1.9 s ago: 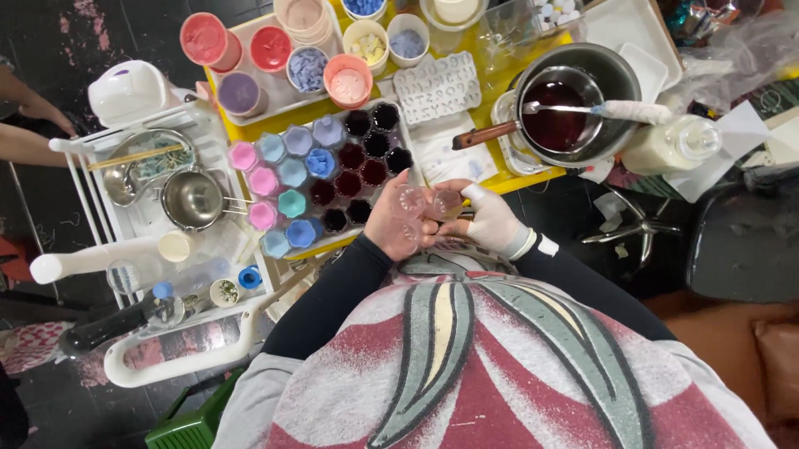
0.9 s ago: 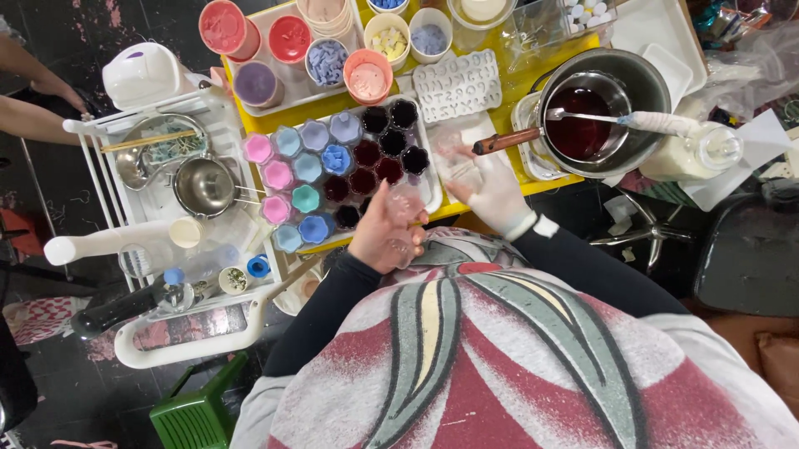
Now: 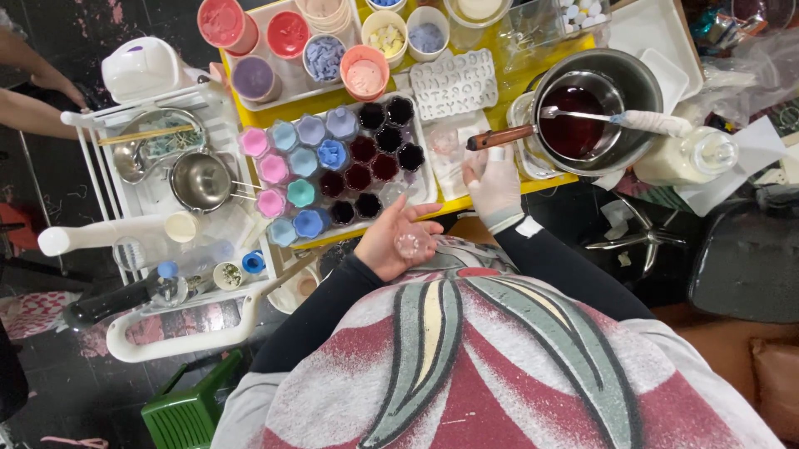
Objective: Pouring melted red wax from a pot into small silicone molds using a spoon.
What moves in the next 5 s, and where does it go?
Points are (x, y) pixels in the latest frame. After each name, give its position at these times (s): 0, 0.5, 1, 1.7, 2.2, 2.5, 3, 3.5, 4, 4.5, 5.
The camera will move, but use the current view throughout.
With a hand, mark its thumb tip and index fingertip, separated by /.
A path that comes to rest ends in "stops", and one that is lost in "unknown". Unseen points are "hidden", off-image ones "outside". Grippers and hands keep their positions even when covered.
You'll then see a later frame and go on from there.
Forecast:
small steel pot with wooden handle: (578, 116) (578, 116) (578, 116) (578, 116) (578, 116) (578, 116) (578, 116) (578, 116) (578, 116) (562, 111) (555, 113)
metal spoon with white wrapped handle: (618, 118) (618, 118) (618, 118) (618, 118) (618, 118) (618, 118) (618, 118) (618, 118) (599, 116) (567, 129) (588, 146)
small clear silicone mold: (474, 152) (470, 134) (478, 125) (478, 125) (478, 125) (478, 125) (478, 125) (478, 125) hidden hidden hidden
small clear silicone mold: (411, 242) (406, 232) (452, 220) (480, 164) (479, 159) (479, 159) (479, 159) (479, 159) hidden hidden hidden
left hand: (401, 193)/(439, 208) (390, 201)/(424, 212) (448, 203)/(434, 174) (420, 216)/(433, 222) (400, 220)/(389, 201) (417, 213)/(388, 188) (428, 200)/(397, 186) (441, 187)/(403, 169) (485, 147)/(478, 111) (490, 146)/(489, 127) (483, 141)/(488, 126)
right hand: (465, 167)/(485, 136) (466, 168)/(489, 131) (447, 247)/(451, 195) (467, 179)/(487, 145) (467, 196)/(493, 158) (498, 210)/(519, 176) (529, 201)/(535, 174) (600, 157)/(609, 138) (616, 144)/(644, 115) (567, 156)/(580, 138) (581, 151)/(597, 145)

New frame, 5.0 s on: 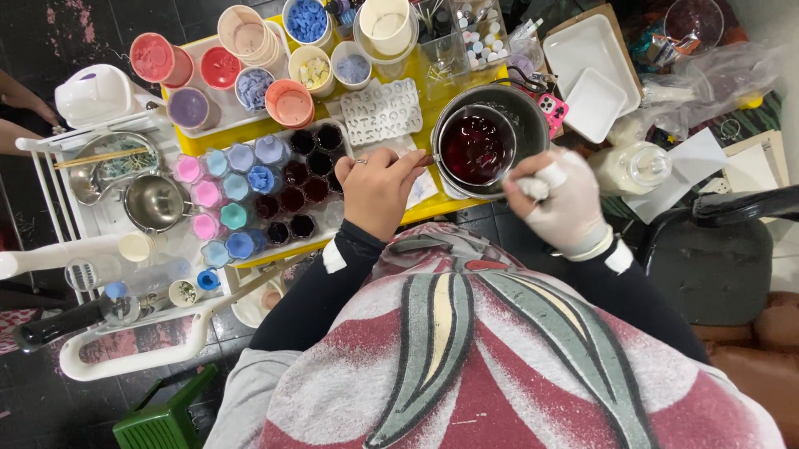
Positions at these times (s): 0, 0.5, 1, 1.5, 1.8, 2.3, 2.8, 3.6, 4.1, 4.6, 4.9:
small steel pot with wooden handle: (476, 146) (476, 143) (476, 143) (475, 144) (476, 144) (476, 145) (477, 142) (487, 133) (480, 136) (465, 135) (457, 137)
metal spoon with white wrapped handle: (509, 177) (503, 179) (497, 178) (493, 177) (523, 159) (524, 164) (525, 155) (552, 142) (562, 142) (591, 138) (548, 150)
left hand: (417, 169)/(421, 155) (417, 168)/(420, 152) (418, 169)/(420, 151) (419, 166)/(420, 151) (417, 167)/(420, 151) (414, 164)/(420, 150) (415, 161)/(421, 148) (423, 156)/(422, 146) (416, 158)/(422, 146) (405, 159)/(411, 142) (401, 163)/(399, 139)
right hand: (507, 180)/(520, 175) (503, 180)/(513, 178) (498, 181)/(509, 177) (492, 184)/(502, 180) (520, 163)/(530, 159) (523, 166)/(533, 164) (525, 157)/(534, 157) (578, 141)/(580, 131) (591, 130)/(603, 125) (621, 124)/(642, 124) (577, 140)/(594, 131)

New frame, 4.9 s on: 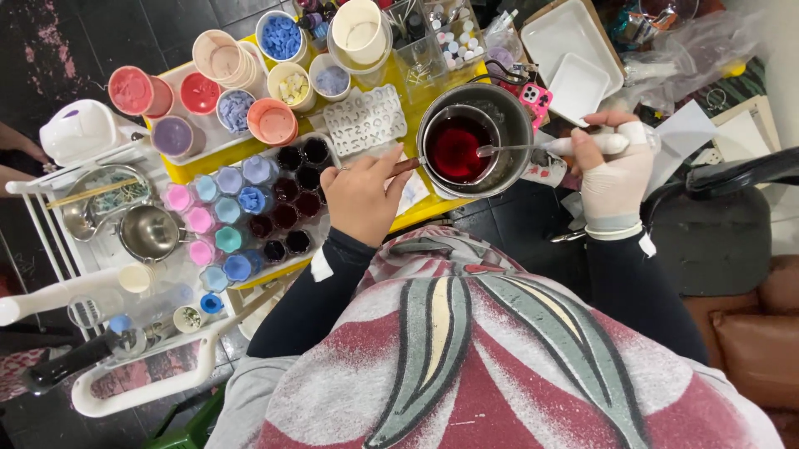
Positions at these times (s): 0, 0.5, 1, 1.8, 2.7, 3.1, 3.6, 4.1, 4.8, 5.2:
small steel pot with wooden handle: (459, 146) (441, 143) (448, 124) (447, 128) (429, 139) (403, 141) (426, 110) (460, 131) (412, 136) (370, 131)
metal spoon with white wrapped handle: (549, 147) (535, 145) (536, 142) (525, 145) (505, 148) (486, 148) (506, 136) (510, 145) (475, 147) (437, 150)
left hand: (405, 175)/(400, 151) (397, 161)/(385, 180) (395, 156)/(384, 172) (393, 156)/(379, 178) (374, 164)/(359, 189) (349, 168)/(335, 193) (366, 144)/(350, 169) (409, 155)/(389, 175) (359, 168)/(347, 191) (328, 166)/(325, 184)
right hand: (577, 135)/(594, 124) (568, 149)/(578, 133) (571, 151)/(582, 141) (556, 155)/(565, 144) (541, 158)/(545, 144) (520, 156)/(524, 144) (544, 155)/(548, 139) (547, 164)/(548, 149) (507, 162)/(503, 148) (458, 191)/(453, 159)

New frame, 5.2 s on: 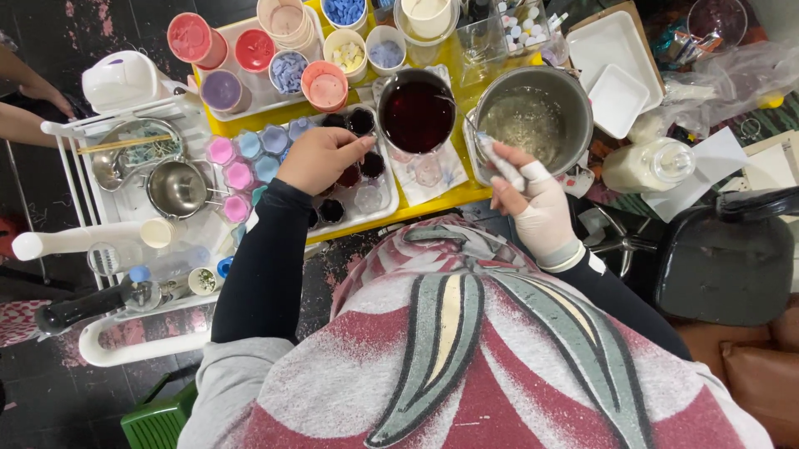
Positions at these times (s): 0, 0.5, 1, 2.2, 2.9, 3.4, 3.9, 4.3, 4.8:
small steel pot with wooden handle: (416, 112) (403, 105) stops
metal spoon with white wrapped handle: (482, 140) (447, 155) (426, 171) (445, 161) (451, 161) stops
left hand: (370, 142)/(363, 160) (363, 134)/(357, 146) (356, 140)/(350, 154) (358, 144)/(349, 152) stops
right hand: (498, 183)/(496, 150) (451, 212)/(451, 167) (438, 219)/(440, 188) (450, 185)/(463, 182) (458, 184)/(472, 183) (460, 185)/(474, 181) stops

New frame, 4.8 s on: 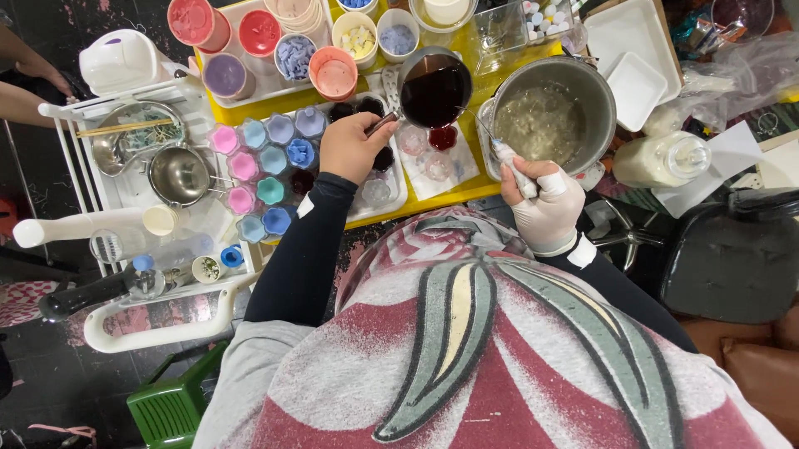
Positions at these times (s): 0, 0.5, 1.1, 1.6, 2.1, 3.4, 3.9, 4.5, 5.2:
small steel pot with wooden handle: (434, 87) (435, 85) (420, 121) (419, 118) (422, 119) (422, 115) (424, 114) (416, 108) (390, 96)
metal spoon with white wrapped handle: (497, 145) (499, 142) (476, 158) (474, 159) (480, 157) (480, 152) (481, 152) (480, 148) (459, 138)
left hand: (394, 125)/(383, 130) (392, 120)/(384, 132) (382, 157)/(374, 164) (383, 158)/(375, 161) (386, 161)/(377, 162) (385, 159)/(376, 159) (387, 160)/(378, 158) (378, 151)/(374, 159) (356, 140)/(354, 144)
right hand: (504, 169)/(518, 166) (508, 169)/(521, 165) (488, 180)/(501, 173) (485, 181)/(496, 174) (488, 177)/(500, 172) (490, 176)/(502, 170) (489, 178)/(503, 170) (493, 174)/(509, 168) (470, 162)/(476, 148)

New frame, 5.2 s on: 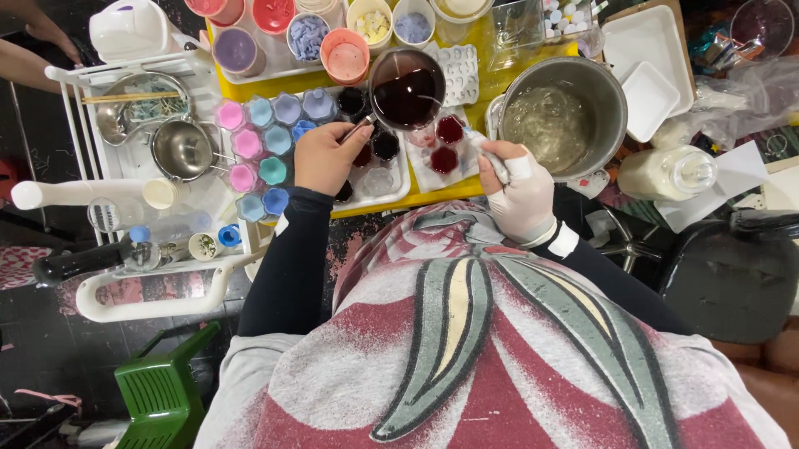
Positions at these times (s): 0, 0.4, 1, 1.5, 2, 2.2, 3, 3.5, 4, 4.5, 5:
small steel pot with wooden handle: (406, 89) (409, 85) (415, 86) (414, 84) (414, 82) (415, 81) (418, 80) (411, 84) (409, 89) (388, 120) (373, 134)
metal spoon with white wrapped handle: (472, 136) (471, 131) (471, 130) (471, 131) (473, 129) (476, 127) (478, 129) (477, 132) (470, 136) (435, 163) (428, 186)
left hand: (368, 130)/(365, 135) (372, 125)/(366, 127) (376, 128)/(368, 127) (376, 129)/(368, 130) (375, 128)/(368, 129) (375, 129)/(368, 129) (377, 127)/(368, 126) (375, 126)/(366, 126) (368, 127)/(363, 130) (335, 151)/(334, 153) (324, 168)/(320, 163)
right hand: (481, 161)/(488, 147) (479, 160)/(483, 141) (478, 162)/(482, 141) (478, 162)/(483, 141) (481, 162)/(485, 139) (484, 161)/(489, 138) (485, 162)/(490, 139) (482, 163)/(490, 140) (474, 166)/(483, 145) (458, 197)/(462, 180) (448, 215)/(448, 202)

